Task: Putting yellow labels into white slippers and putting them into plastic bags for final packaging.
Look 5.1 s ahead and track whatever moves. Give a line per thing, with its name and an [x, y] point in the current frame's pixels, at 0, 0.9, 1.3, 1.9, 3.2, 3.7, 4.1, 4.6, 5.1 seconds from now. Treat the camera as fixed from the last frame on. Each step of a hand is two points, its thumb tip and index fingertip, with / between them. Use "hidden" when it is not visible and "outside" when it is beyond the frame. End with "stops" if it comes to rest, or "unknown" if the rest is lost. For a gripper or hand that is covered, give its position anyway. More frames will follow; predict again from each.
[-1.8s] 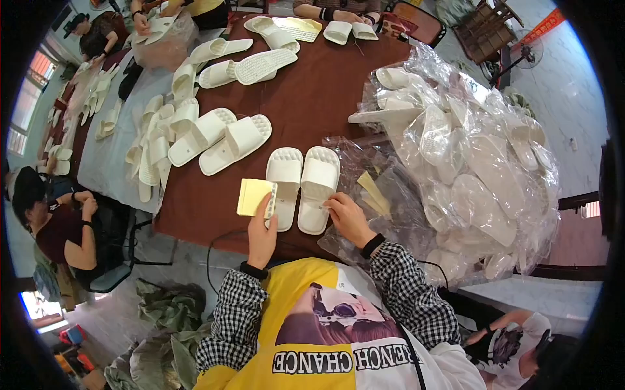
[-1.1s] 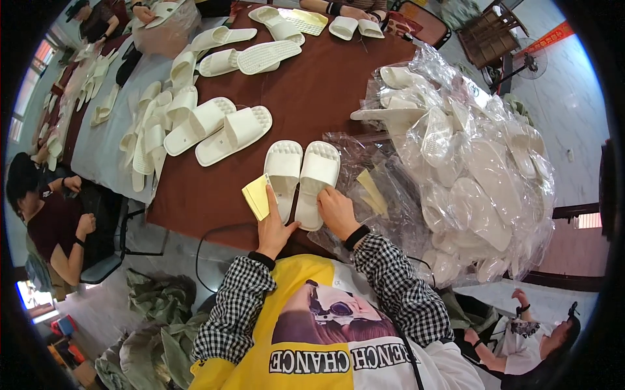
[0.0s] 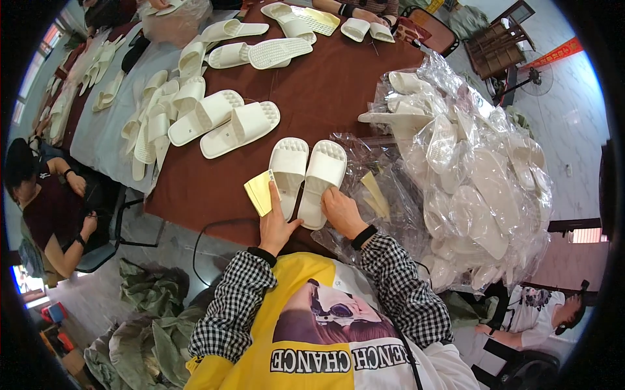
yellow label sheet: [259, 193] [255, 193] [249, 189] [246, 184] [242, 184] stops
white massage slipper: [287, 177] [286, 175] [285, 175] [285, 175] [287, 172] [293, 174] [299, 175] [301, 174] [307, 174]
clear plastic bag: [383, 205] [383, 205] [383, 205] [383, 205] [383, 205] [368, 220] [382, 234] [384, 224] [381, 226]
left hand: [301, 221]/[268, 183] [283, 213]/[263, 183] [279, 204]/[257, 179] [284, 197]/[253, 175] [282, 192]/[250, 173] [281, 192]/[249, 171] [272, 192]/[246, 171] [272, 193]/[246, 171] [275, 196]/[250, 172]
right hand: [325, 202]/[328, 199] [291, 190]/[293, 187] [292, 189]/[294, 187] [288, 190]/[291, 185] [288, 195]/[288, 189] [384, 201]/[388, 185] [381, 236]/[382, 213] [420, 208]/[422, 200] [405, 217]/[403, 199]

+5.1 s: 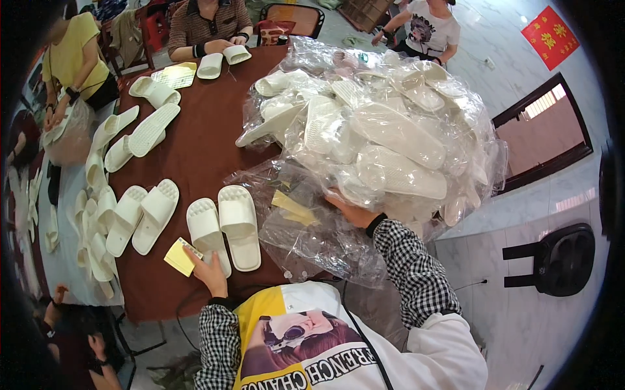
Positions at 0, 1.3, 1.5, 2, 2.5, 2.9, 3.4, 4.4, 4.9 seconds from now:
yellow label sheet: [182, 256] [190, 237] [174, 232] [115, 233] [137, 229] [151, 240] [170, 239] [188, 266] [169, 250]
white massage slipper: [207, 234] [172, 236] [159, 235] [104, 219] stops
white massage slipper: [239, 226] [202, 218] [185, 214] [131, 209] stops
white massage slipper: [155, 215] [148, 211] [136, 210] [86, 205] [86, 210] stops
white massage slipper: [125, 219] [123, 220] [112, 224] [77, 238] [79, 244] stops
white slipper: hidden hidden hidden hidden hidden [414, 167] [230, 231] [214, 243] [226, 255]
white slipper: hidden hidden hidden hidden hidden [428, 123] [223, 140] [244, 210] [245, 209]
clear plastic bag: [400, 154] [400, 154] [400, 154] [387, 140] [398, 160] [424, 146] [261, 184] [235, 225] [242, 227]
left hand: [215, 254]/[183, 246] [215, 254]/[199, 231] [195, 250]/[178, 230] [134, 242]/[131, 245] [160, 241]/[139, 225] [176, 250]/[157, 232] [177, 237]/[192, 215] [222, 263]/[199, 247] [174, 247]/[180, 246]
right hand: [336, 207]/[325, 193] [366, 235]/[357, 218] [396, 209]/[388, 194] [430, 155]/[443, 142] [439, 151]/[448, 141] [466, 140]/[475, 133] [265, 185]/[252, 168] [255, 247]/[241, 236] [251, 242]/[237, 236]

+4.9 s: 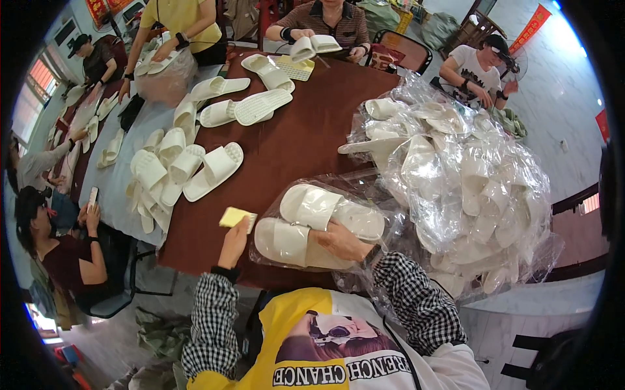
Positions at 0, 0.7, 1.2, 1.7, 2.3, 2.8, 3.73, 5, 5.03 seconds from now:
yellow label sheet: [237, 218] [249, 205] [257, 204] [232, 222] [216, 206] [115, 210] [408, 273] [274, 238] [262, 237]
white slipper: [298, 245] [299, 256] [293, 265] [299, 236] [292, 250] [318, 224] [290, 253] stops
white slipper: [331, 212] [331, 219] [322, 223] [340, 208] [328, 210] [355, 203] [316, 224] stops
clear plastic bag: [317, 226] [315, 233] [310, 238] [301, 221] [272, 223] [188, 191] [416, 233] [374, 249] [374, 249]
left hand: [245, 218]/[247, 220] [253, 208]/[259, 214] [252, 200]/[262, 208] [231, 218]/[244, 226] [216, 215]/[222, 218] [121, 211]/[122, 207] [396, 287]/[419, 271] [296, 265]/[297, 241] [282, 258]/[277, 230]
right hand: [320, 242]/[310, 232] [327, 258]/[314, 247] [320, 263]/[306, 254] [330, 240]/[317, 229] [325, 244]/[313, 238] [334, 226]/[325, 219] [430, 219]/[429, 207] [417, 259]/[420, 241] [417, 260]/[421, 243]

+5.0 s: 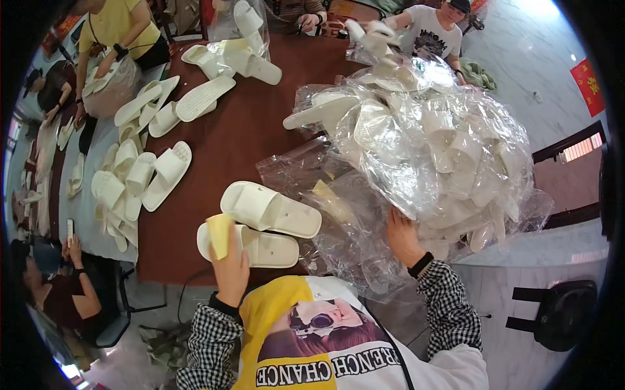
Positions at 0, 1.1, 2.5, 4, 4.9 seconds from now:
yellow label sheet: [220, 235] [248, 187] [256, 195] [192, 224] [209, 257]
white slipper: [249, 247] [229, 232] [227, 233] [231, 233] [232, 231]
left hand: [245, 252]/[232, 225] [251, 216]/[249, 185] [258, 223]/[261, 192] [220, 239]/[205, 213] [244, 264]/[214, 244]
right hand: [392, 229]/[392, 211] [319, 245]/[307, 231] [294, 228]/[290, 225] [247, 254]/[246, 249] [245, 254]/[243, 248]

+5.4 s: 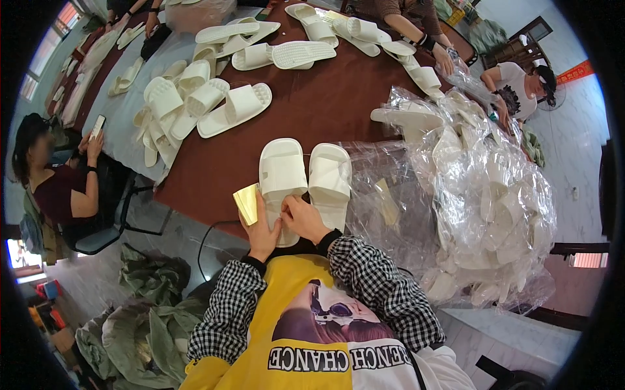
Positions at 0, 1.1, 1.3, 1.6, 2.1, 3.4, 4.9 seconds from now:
yellow label sheet: [247, 204] [245, 205] [244, 204] [240, 208] [330, 205] hidden [342, 193]
white slipper: [283, 190] [282, 190] [281, 190] [282, 190] [283, 184] [215, 97] [225, 94]
white slipper: [329, 186] [329, 186] [329, 186] [329, 186] [327, 192] [216, 129] [227, 135]
left hand: [280, 222]/[257, 193] [279, 220]/[255, 194] [278, 220]/[255, 193] [273, 226]/[251, 197] [326, 226]/[329, 199] [207, 138]/[212, 119] [343, 221]/[353, 199]
right hand: [284, 213]/[287, 207] [286, 215]/[286, 208] [285, 215]/[285, 208] [304, 211]/[303, 207] [362, 203]/[358, 199] [378, 246]/[378, 226] [505, 244]/[508, 234]

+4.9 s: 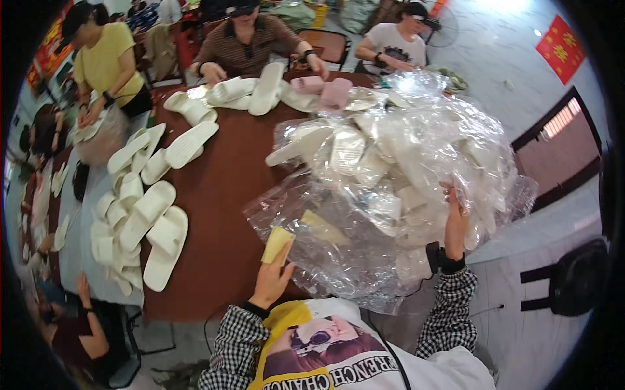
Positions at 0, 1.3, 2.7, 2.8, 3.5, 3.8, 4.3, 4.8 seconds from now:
yellow label sheet: [277, 245] [253, 269] [349, 226] [340, 221] [327, 243] [334, 240] [329, 246] [267, 238]
clear plastic bag: [444, 166] [322, 226] [344, 238] [342, 237] [352, 244] [353, 245] [356, 248] [355, 273]
clear plastic bag of white slippers: hidden [420, 160] [420, 160] [420, 160] [420, 160] [420, 160] [444, 152] [355, 180]
left hand: [292, 266]/[289, 243] [268, 295]/[264, 265] [347, 248]/[357, 220] [344, 243]/[349, 213] [331, 277]/[339, 243] [336, 275]/[344, 242] [332, 277]/[339, 248] [256, 245]/[275, 228]
right hand: [451, 192]/[449, 181] [381, 242]/[364, 238] [365, 254]/[363, 230] [363, 257]/[361, 232] [378, 242]/[372, 223] [431, 217]/[433, 211] [497, 127]/[488, 122] [489, 157]/[475, 144]

